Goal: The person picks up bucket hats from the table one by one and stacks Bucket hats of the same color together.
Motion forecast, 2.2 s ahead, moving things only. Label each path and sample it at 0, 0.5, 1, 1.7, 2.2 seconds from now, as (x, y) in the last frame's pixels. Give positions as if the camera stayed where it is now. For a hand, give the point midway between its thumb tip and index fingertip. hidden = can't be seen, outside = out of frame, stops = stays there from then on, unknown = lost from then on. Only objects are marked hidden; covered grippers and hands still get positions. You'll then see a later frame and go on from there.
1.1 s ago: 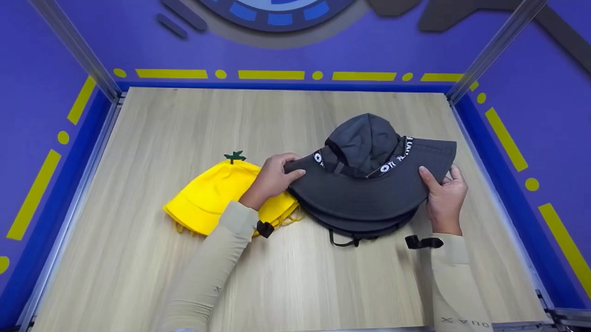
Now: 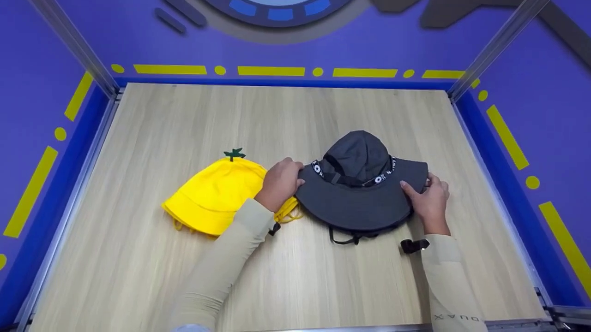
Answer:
left hand: (306, 179) (305, 177) (265, 187) (252, 190) unknown
right hand: (418, 181) (420, 179) (358, 195) (345, 193) unknown

